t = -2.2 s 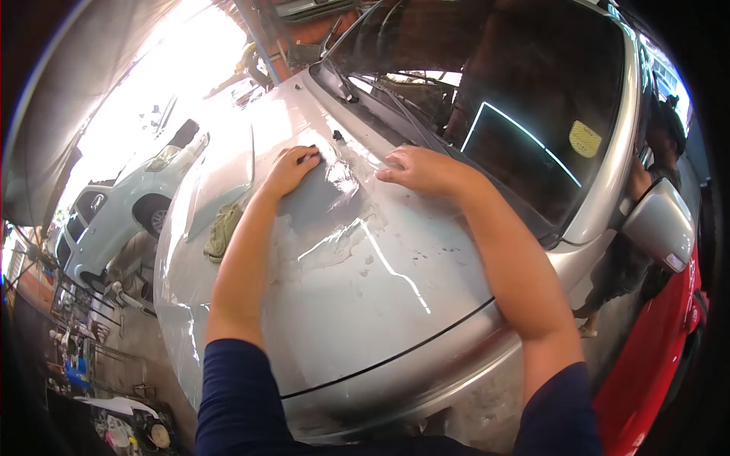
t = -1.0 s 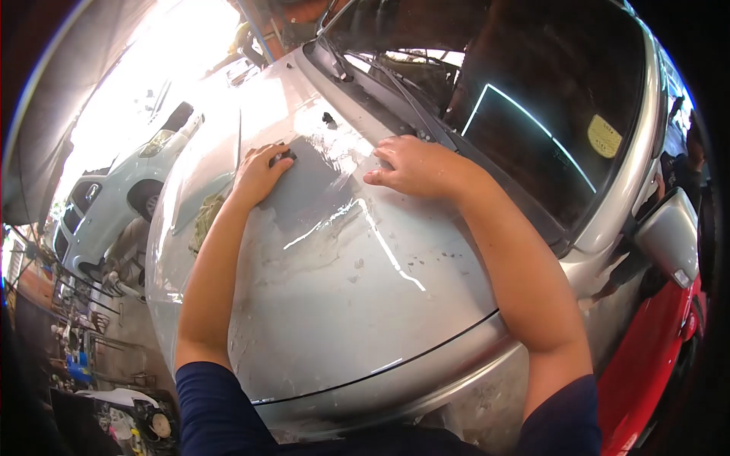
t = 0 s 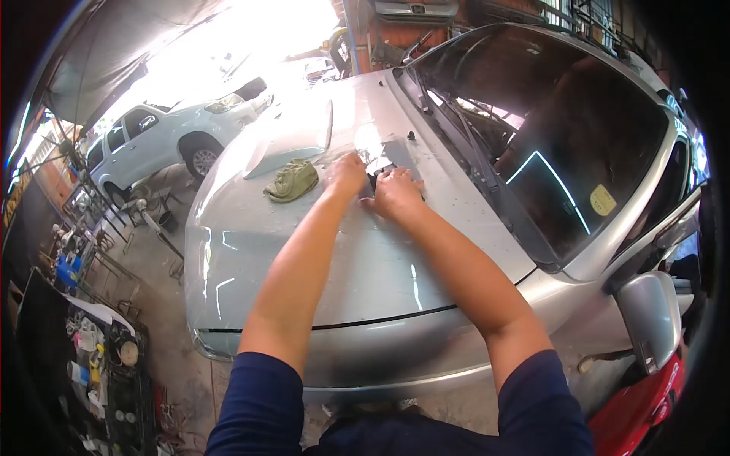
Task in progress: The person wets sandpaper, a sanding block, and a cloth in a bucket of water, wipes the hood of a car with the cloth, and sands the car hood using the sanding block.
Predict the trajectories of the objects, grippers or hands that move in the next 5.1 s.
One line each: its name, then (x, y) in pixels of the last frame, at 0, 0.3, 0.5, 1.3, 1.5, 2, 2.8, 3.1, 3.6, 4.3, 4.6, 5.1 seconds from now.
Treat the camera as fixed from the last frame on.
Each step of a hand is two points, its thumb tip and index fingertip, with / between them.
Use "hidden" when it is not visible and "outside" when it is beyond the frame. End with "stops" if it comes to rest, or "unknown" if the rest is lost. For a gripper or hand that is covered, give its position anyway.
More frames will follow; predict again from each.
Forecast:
dark gray sanding block: (379, 177) (378, 170) (360, 167) (337, 156) (376, 145) (383, 141) (359, 147) (368, 144) (334, 156) (327, 168) (341, 163) (334, 198)
crumpled green cloth: (292, 181) (298, 175) (284, 170) (250, 180) stops
dark sandpaper sheet: (379, 177) (378, 170) (360, 167) (337, 156) (376, 145) (383, 141) (359, 147) (368, 144) (334, 156) (327, 168) (341, 163) (334, 198)
left hand: (362, 165)/(356, 163) (307, 185)/(295, 165) (290, 183)/(280, 164) (251, 193)/(244, 176) stops
right hand: (366, 202)/(387, 178) (381, 181)/(379, 168) (367, 175)/(363, 163) (345, 157)/(347, 151) (372, 149)/(376, 145) (384, 145)/(385, 140) (367, 148)/(370, 144) (369, 147)/(371, 144) (339, 164)/(335, 155) (334, 179)/(332, 168) (343, 176)/(338, 166) (341, 211)/(333, 201)

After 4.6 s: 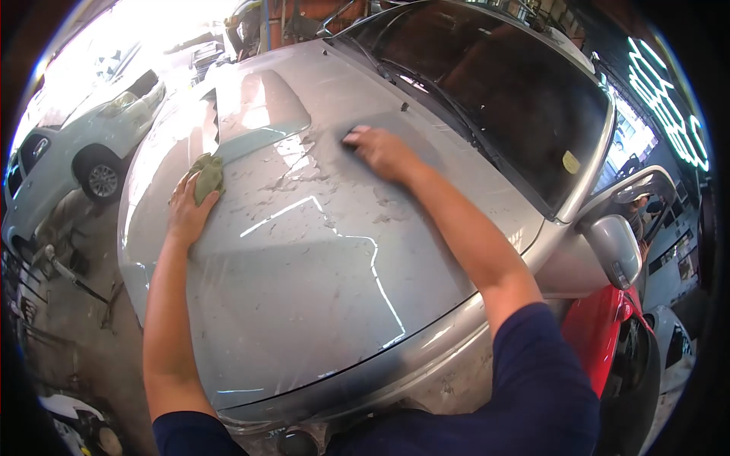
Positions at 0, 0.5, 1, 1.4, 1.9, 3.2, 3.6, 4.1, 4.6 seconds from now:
dark gray sanding block: (354, 139) (375, 184) (394, 150) (378, 151) (398, 172) (488, 113) (497, 110) (492, 112) (464, 131)
crumpled green cloth: (206, 178) (205, 177) (205, 178) (205, 176) (204, 180) (195, 190) stops
dark sandpaper sheet: (354, 139) (375, 184) (394, 150) (378, 151) (398, 172) (488, 113) (497, 110) (492, 112) (464, 131)
left hand: (214, 194)/(197, 173) (213, 196)/(196, 173) (213, 195)/(196, 173) (213, 195)/(196, 174) (216, 207)/(197, 179) (391, 115)/(366, 102) (406, 133)/(375, 117) (439, 175)/(405, 154) (451, 209)/(426, 183)
right hand: (359, 156)/(347, 144) (388, 199)/(373, 187) (400, 162)/(392, 148) (384, 165)/(373, 151) (409, 184)/(395, 170) (491, 129)/(489, 110) (499, 123)/(499, 105) (493, 125)/(493, 110) (469, 148)/(465, 128)

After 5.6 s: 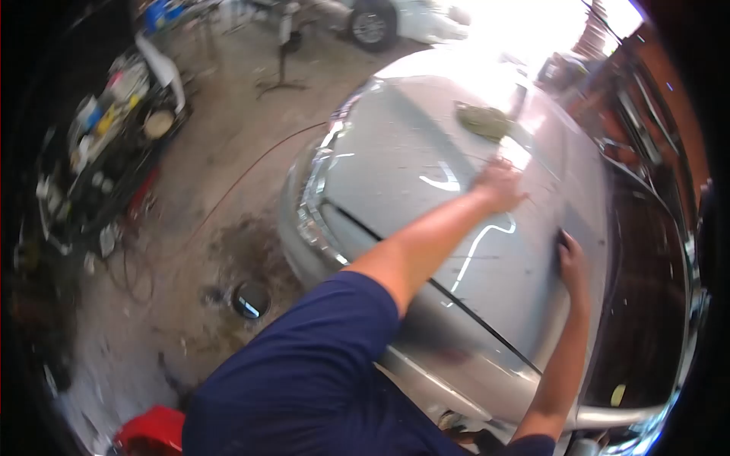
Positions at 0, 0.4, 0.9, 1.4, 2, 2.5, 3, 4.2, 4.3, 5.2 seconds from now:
dark gray sanding block: (562, 241) (547, 277) (339, 358) (179, 357) (108, 349) (98, 295) (111, 222) (190, 298) (202, 317) (224, 323)
dark sandpaper sheet: (562, 241) (547, 277) (339, 358) (179, 357) (110, 345) (105, 278) (232, 267) (190, 294) (202, 294) (260, 292)
left hand: (526, 194)/(514, 172) (530, 286)/(530, 259) (333, 364)/(333, 342) (167, 360)/(166, 344) (106, 348)/(106, 340) (97, 293)/(98, 288) (107, 212)/(115, 214) (182, 297)/(192, 297) (200, 309)/(205, 309) (249, 296)/(249, 292)
right hand: (562, 246)/(565, 231) (543, 283)/(552, 267) (347, 385)/(365, 361) (192, 370)/(193, 358) (108, 354)/(110, 346) (107, 284)/(110, 275) (224, 274)/(232, 270) (180, 291)/(196, 296) (192, 315)/(200, 315) (227, 322)/(225, 318)

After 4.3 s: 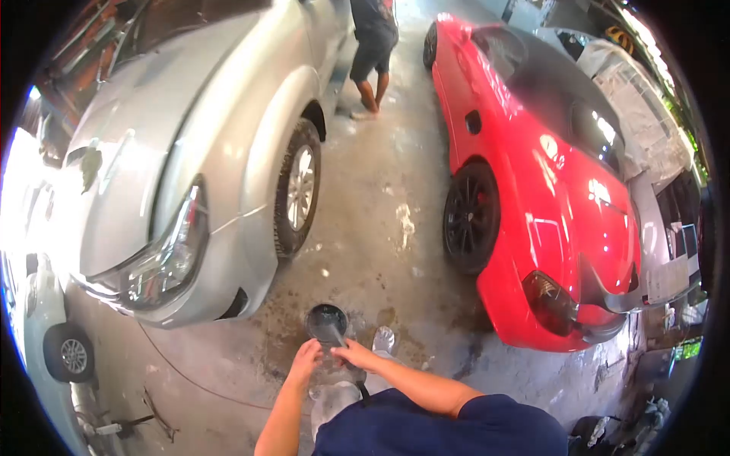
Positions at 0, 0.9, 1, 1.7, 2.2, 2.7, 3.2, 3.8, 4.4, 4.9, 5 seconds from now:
dark gray sanding block: (332, 337) (358, 334) (357, 334) (351, 333) (351, 333) (351, 336) (344, 333) (348, 333) (342, 332) (328, 331) (329, 327)
dark sandpaper sheet: (312, 350) (319, 325) (314, 335) (325, 324) hidden hidden hidden hidden hidden hidden hidden
left hand: (318, 339)/(321, 338) (329, 333)/(326, 335) (327, 339)/(325, 340) (324, 326)/(321, 328) (332, 320)/(326, 313) (337, 325)/(338, 326) (334, 327)/(334, 327) (331, 317)/(326, 316) (313, 308)/(307, 311) (321, 316)/(314, 317) (322, 313)/(315, 313)
right hand: (334, 346)/(335, 342) (354, 331)/(354, 336) (352, 332)/(352, 337) (348, 330)/(347, 335) (348, 330)/(347, 335) (348, 333)/(347, 337) (343, 332)/(341, 334) (347, 333)/(345, 335) (341, 332)/(338, 334) (331, 336)/(327, 332) (333, 332)/(327, 329)

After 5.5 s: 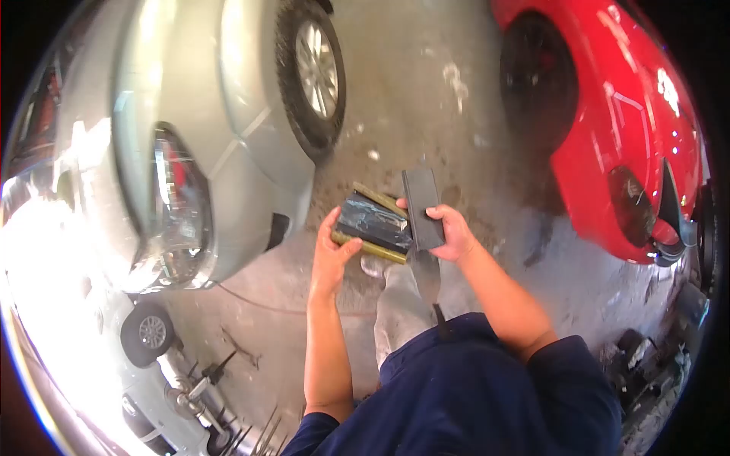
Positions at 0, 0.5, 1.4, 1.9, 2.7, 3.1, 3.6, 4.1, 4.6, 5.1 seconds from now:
dark gray sanding block: (423, 209) (385, 280) (362, 297) (368, 294) (374, 284) (377, 280) (392, 297) (397, 301) (394, 307) (390, 322)
black and yellow sandpaper sheet: (373, 223) (327, 243) (323, 275) (312, 287) (332, 265) (320, 278) (331, 281) (338, 297) (343, 288) (336, 304)
left hand: (361, 240)/(339, 210) (332, 280)/(314, 250) (310, 287)/(321, 274) (307, 294)/(293, 280) (322, 278)/(336, 263) (311, 283)/(308, 280) (325, 283)/(317, 280) (315, 297)/(310, 299) (322, 299)/(313, 290) (344, 307)/(331, 293)
right hand: (431, 209)/(401, 204) (388, 304)/(348, 271) (376, 316)/(353, 295) (367, 306)/(351, 288) (376, 269)/(356, 279) (376, 274)/(363, 270) (354, 278)/(358, 230) (360, 288)/(352, 272) (356, 292)/(362, 254) (361, 313)/(353, 267)

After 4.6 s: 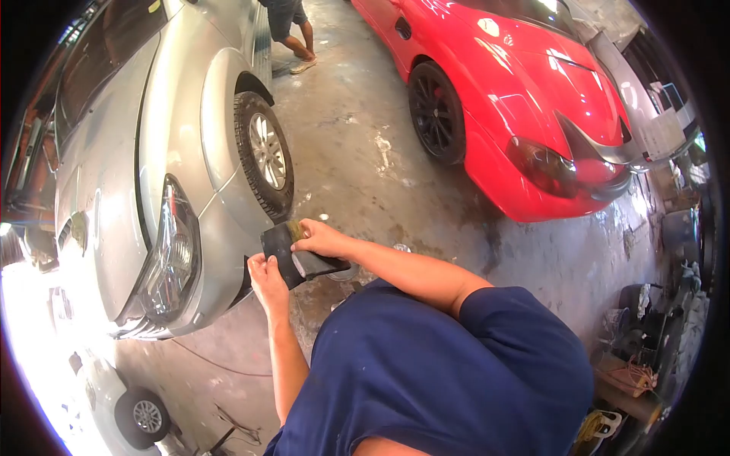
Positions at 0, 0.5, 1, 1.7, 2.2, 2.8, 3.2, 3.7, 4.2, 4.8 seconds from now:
dark gray sanding block: (323, 264) (319, 269) (320, 275) (341, 256) (351, 232) (312, 246) (302, 247) (294, 250) (294, 250) (294, 258)
black and yellow sandpaper sheet: (285, 252) (281, 259) (274, 257) (300, 252) (303, 246) (297, 254) (287, 247) (280, 242) (283, 244) (293, 254)
left hand: (272, 258)/(266, 255) (286, 261)/(277, 252) (277, 250)/(258, 256) (292, 244)/(291, 235) (281, 242)/(292, 236) (277, 244)/(293, 237) (270, 247)/(282, 228) (267, 250)/(276, 227) (281, 248)/(281, 227) (268, 253)/(274, 237)
right hand: (292, 249)/(296, 233) (294, 256)/(289, 235) (298, 257)/(296, 244) (317, 234)/(314, 232) (334, 201)/(334, 208) (300, 218)/(300, 211) (291, 235)/(290, 219) (285, 235)/(282, 219) (284, 237)/(285, 218) (299, 226)/(289, 229)

